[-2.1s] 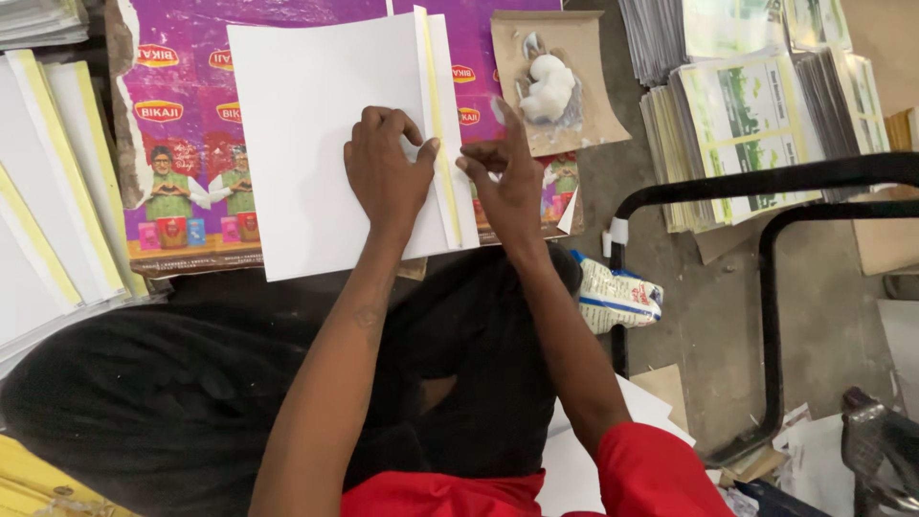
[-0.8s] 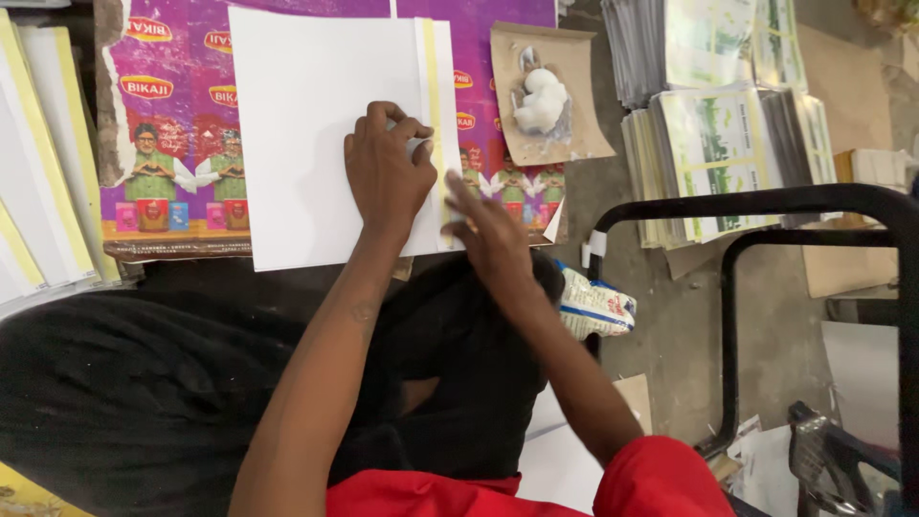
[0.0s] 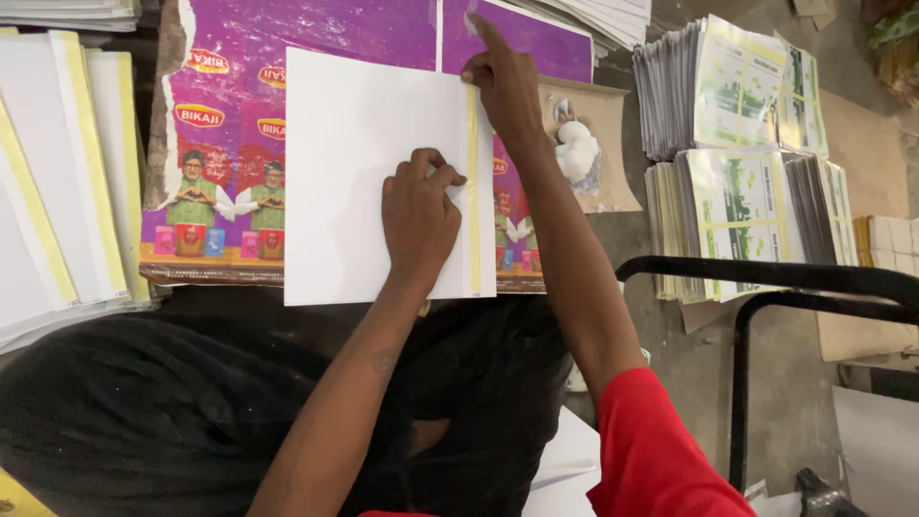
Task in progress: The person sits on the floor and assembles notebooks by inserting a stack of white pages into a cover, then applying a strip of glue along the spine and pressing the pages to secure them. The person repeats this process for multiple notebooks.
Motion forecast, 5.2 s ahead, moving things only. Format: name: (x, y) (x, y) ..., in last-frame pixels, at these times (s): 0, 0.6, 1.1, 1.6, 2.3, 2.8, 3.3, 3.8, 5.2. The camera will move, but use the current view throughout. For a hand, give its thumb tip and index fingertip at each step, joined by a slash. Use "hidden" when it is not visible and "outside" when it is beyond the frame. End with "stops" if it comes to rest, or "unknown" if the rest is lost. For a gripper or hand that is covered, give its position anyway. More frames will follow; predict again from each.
white paper booklet with yellow spine strip: (383, 180) (413, 227) (437, 221) (395, 257) (29, 228) (56, 223) stops
left hand: (439, 194)/(457, 183) (433, 195)/(447, 181) (425, 190)/(443, 181) (384, 170)/(386, 149) outside (138, 121)/(137, 89) (439, 164)/(445, 153) stops
right hand: (473, 61)/(474, 13) (490, 221)/(533, 174) (473, 226)/(505, 190) (484, 230)/(511, 187) (468, 225)/(497, 178) (470, 219)/(495, 171) (469, 215)/(501, 168) (477, 116)/(470, 81) (474, 252)/(514, 200)

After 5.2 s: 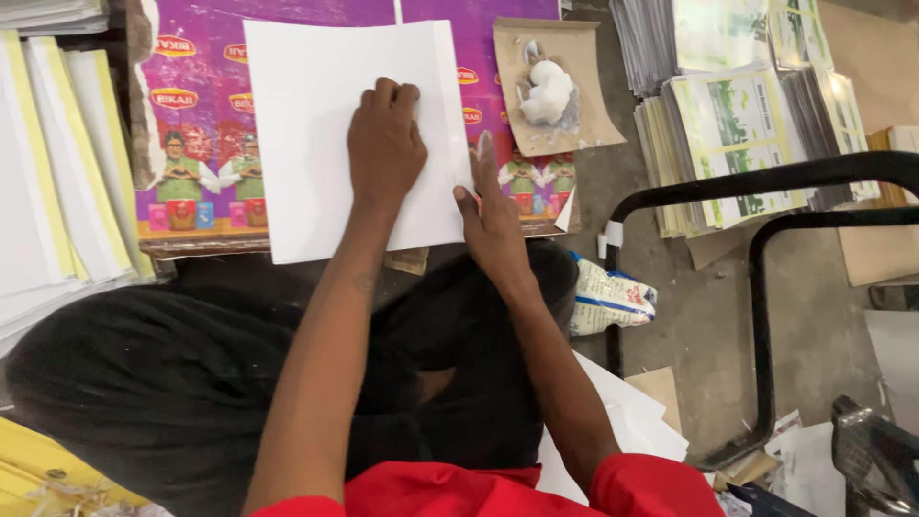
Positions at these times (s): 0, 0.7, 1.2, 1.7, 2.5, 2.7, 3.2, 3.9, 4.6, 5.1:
white paper booklet with yellow spine strip: (359, 139) (352, 129) (350, 134) (352, 128) (356, 131) (356, 137) (364, 150) (361, 131) (476, 160) (383, 153)
left hand: (409, 114)/(412, 95) (457, 123)/(416, 113) (445, 126)/(424, 129) (437, 130)/(410, 110) (433, 133)/(432, 110) (434, 136)/(433, 114) (424, 135)/(443, 118) (405, 129)/(417, 99) (327, 145)/(275, 104) (284, 177)/(241, 165)
right hand: (458, 192)/(490, 133) (450, 185)/(470, 127) (462, 173)/(500, 119) (446, 125)/(473, 64) (446, 111)/(455, 41) (453, 181)/(479, 107) (481, 242)/(462, 201) (448, 23)/outside (481, 250)/(528, 216) (494, 237)/(545, 206)

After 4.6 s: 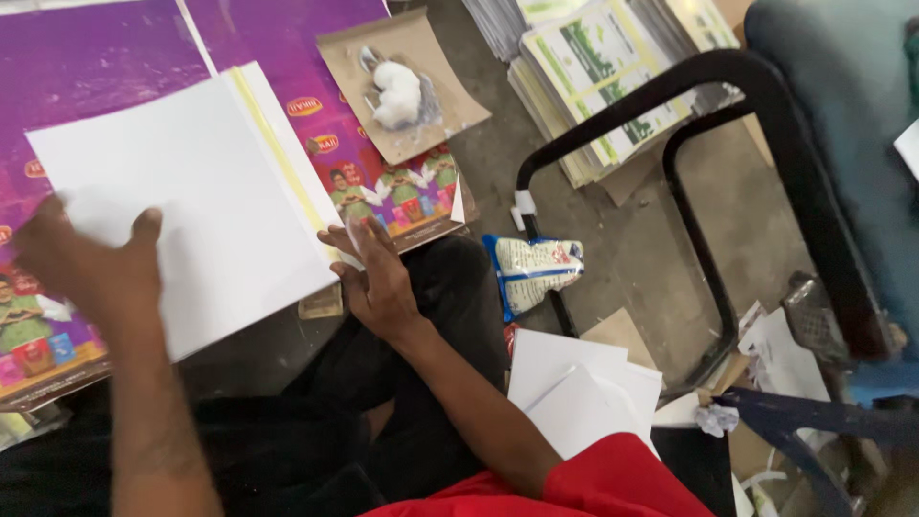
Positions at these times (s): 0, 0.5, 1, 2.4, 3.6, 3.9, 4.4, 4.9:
white paper booklet with yellow spine strip: (189, 204) (141, 223) outside outside stops
white paper booklet with yellow spine strip: hidden hidden (175, 199) (175, 199) (175, 199) (175, 199) (175, 199) (235, 204)
left hand: (157, 216)/(71, 199) (119, 265)/(70, 271) outside unknown
right hand: (334, 260)/(351, 214) (342, 243)/(371, 196) (345, 238)/(375, 193) (446, 102)/(422, 70) (295, 127)/(256, 114) (338, 202)/(293, 200) (377, 282)/(348, 267) (390, 257)/(384, 209)

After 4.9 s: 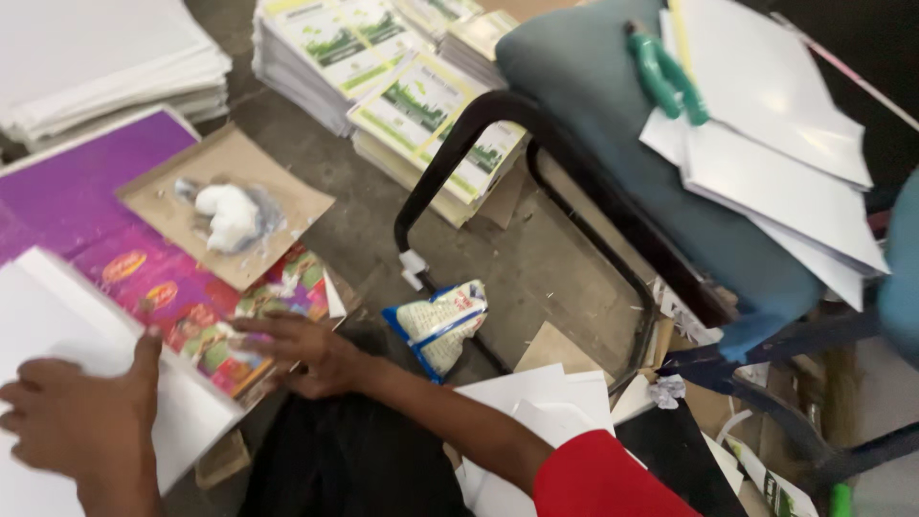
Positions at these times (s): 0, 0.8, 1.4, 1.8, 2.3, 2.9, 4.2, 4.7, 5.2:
white paper booklet with yellow spine strip: (72, 402) outside outside outside outside outside outside outside outside
left hand: (156, 343)/(58, 385) (102, 358)/(68, 381) (90, 361)/(34, 357) (82, 363)/(55, 349) (88, 370)/(64, 358) (64, 383)/(57, 366) outside unknown
right hand: (269, 386)/(235, 347) (209, 343)/(195, 275) (42, 283)/(16, 212) (9, 258)/outside (146, 393)/(94, 315) (177, 429)/(170, 350) (75, 316)/(29, 288) (160, 362)/(187, 283) (153, 359)/(166, 290)

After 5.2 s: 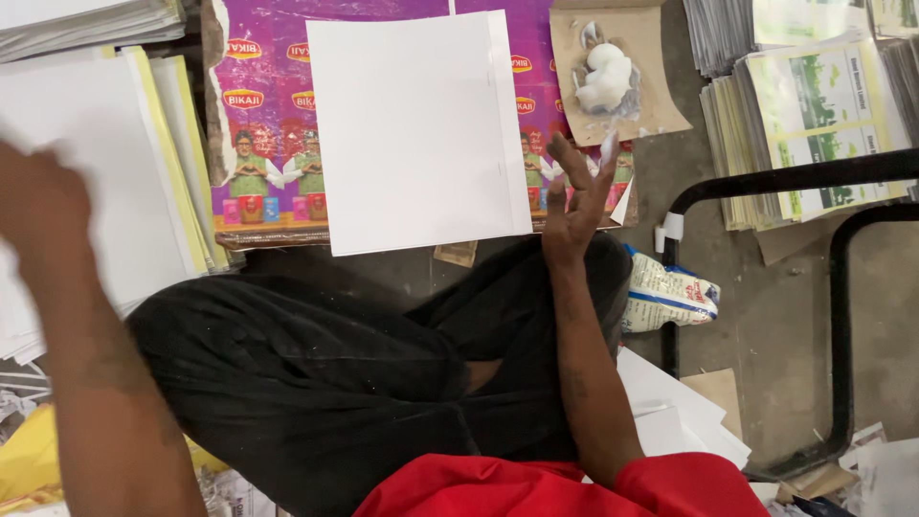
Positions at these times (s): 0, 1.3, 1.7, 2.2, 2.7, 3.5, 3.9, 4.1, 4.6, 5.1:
white paper booklet with yellow spine strip: (421, 132) (421, 132) (421, 132) (410, 137) (412, 114) (408, 122) (410, 132) (409, 124) (407, 135) (412, 136)
left hand: (77, 141)/(23, 105) (467, 139)/(476, 109) (465, 140)/(472, 119) (519, 149)/(468, 120) (495, 141)/(477, 148) (490, 147)/(464, 114) (488, 149)/(479, 108) (487, 147)/(480, 109) (488, 149)/(482, 114) (392, 138)/(322, 107)
right hand: (553, 176)/(597, 134) (522, 109)/(491, 93) (526, 245)/(504, 206) (547, 207)/(575, 159) (552, 202)/(596, 149) (485, 87)/(535, 4) (483, 43)/outside (494, 106)/(539, 14) (501, 222)/(553, 144) (544, 233)/(594, 198)

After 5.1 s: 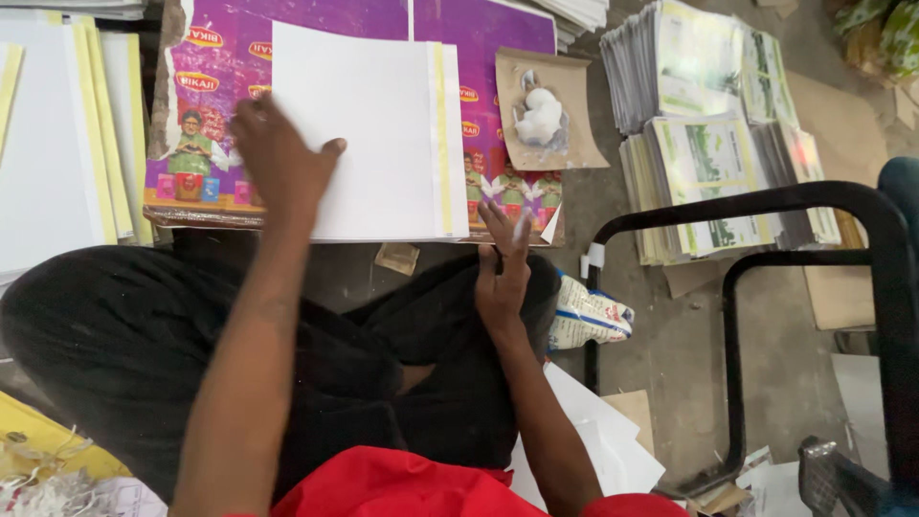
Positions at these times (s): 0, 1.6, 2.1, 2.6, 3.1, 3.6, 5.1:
white paper booklet with yellow spine strip: (362, 136) (120, 176) stops
left hand: (342, 140)/(273, 100) (417, 129)/(415, 114) (413, 132)/(411, 113) (410, 136)/(408, 120) (456, 148)/(398, 113) (434, 157)/(401, 134) (426, 163)/(408, 142)
right hand: (480, 241)/(526, 210) (479, 100)/(477, 70) (471, 112)/(454, 96) (460, 261)/(448, 212) (476, 277)/(483, 229) (484, 258)/(502, 220) (433, 85)/(463, 48)

